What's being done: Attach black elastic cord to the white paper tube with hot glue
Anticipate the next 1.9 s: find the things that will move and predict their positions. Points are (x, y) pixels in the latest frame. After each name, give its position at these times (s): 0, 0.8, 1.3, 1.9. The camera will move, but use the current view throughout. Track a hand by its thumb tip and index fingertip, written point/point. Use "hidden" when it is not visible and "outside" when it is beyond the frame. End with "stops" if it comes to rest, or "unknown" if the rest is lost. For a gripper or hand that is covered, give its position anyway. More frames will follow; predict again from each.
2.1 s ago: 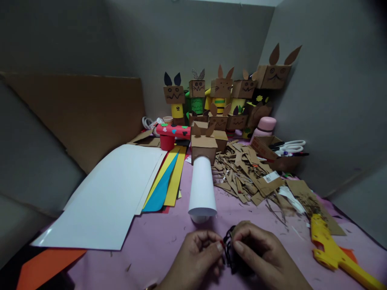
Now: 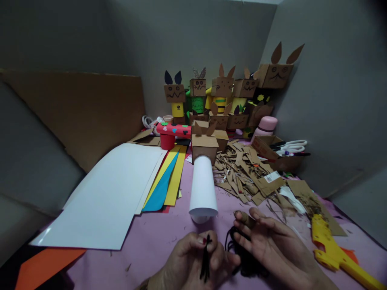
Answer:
right hand: (259, 220)/(256, 217) (260, 224)/(256, 219) (262, 222)/(259, 221) (266, 217)/(277, 240)

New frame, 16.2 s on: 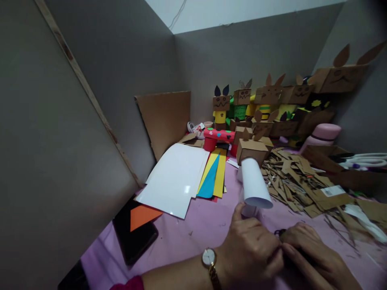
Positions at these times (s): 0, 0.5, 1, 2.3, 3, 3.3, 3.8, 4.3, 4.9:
short black cord piece: hidden hidden hidden (279, 229) (285, 236) (285, 235) (284, 233) (283, 231) (268, 217)
left hand: (280, 250)/(272, 253) (280, 248)/(272, 258) (281, 251)/(278, 255) (282, 231)/(285, 244) (289, 233)/(287, 250) (290, 236)/(287, 248) (288, 237)/(287, 242) (286, 233)/(286, 242) (271, 224)/(266, 221)
right hand: (284, 248)/(287, 260) (286, 254)/(288, 262) (286, 247)/(288, 259) (299, 220)/(288, 227) (293, 227)/(290, 243) (290, 226)/(291, 240) (287, 224)/(288, 235) (285, 224)/(287, 234) outside

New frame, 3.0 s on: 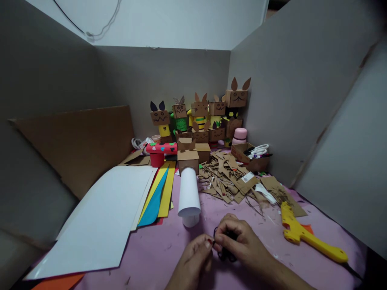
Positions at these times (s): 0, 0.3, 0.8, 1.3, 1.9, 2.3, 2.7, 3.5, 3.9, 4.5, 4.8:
short black cord piece: (213, 243) (213, 242) (213, 240) (213, 238) (203, 228) (203, 225) (202, 228) (171, 223) (170, 219) (173, 222) (174, 223)
yellow hot glue gun: (302, 234) (302, 234) (302, 234) (302, 234) (294, 224) (294, 223) (300, 223) (216, 275) (205, 261) (204, 253) (203, 255)
left hand: (214, 240)/(217, 256) (215, 242)/(217, 253) (215, 242)/(218, 246) (213, 240)/(217, 247) (203, 236)/(204, 232) (202, 234)/(201, 228) (200, 239)/(200, 231) (169, 230)/(172, 222) (168, 223)/(174, 218) (171, 228)/(176, 219) (172, 229)/(178, 219)
right hand: (214, 234)/(218, 247) (213, 233)/(218, 244) (213, 231)/(216, 240) (214, 230)/(217, 238) (297, 225)/(296, 210) (299, 237)/(294, 219) (309, 237)/(303, 222) outside/(223, 262) (224, 276)/(212, 249) (230, 260)/(212, 246) (228, 267)/(213, 248)

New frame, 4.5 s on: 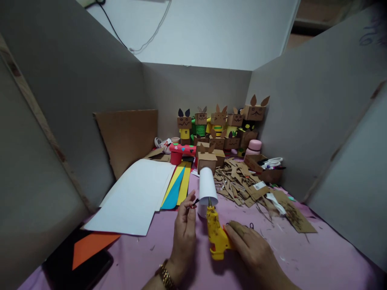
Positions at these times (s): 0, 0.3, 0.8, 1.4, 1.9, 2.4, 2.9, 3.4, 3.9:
right hand: (240, 242)/(225, 228) (240, 243)/(227, 229) (241, 243)/(228, 230) (240, 243)/(228, 230) (242, 240)/(229, 230) (239, 237)/(229, 226) (236, 235)/(228, 225) (236, 236)/(226, 225) (233, 239)/(225, 225)

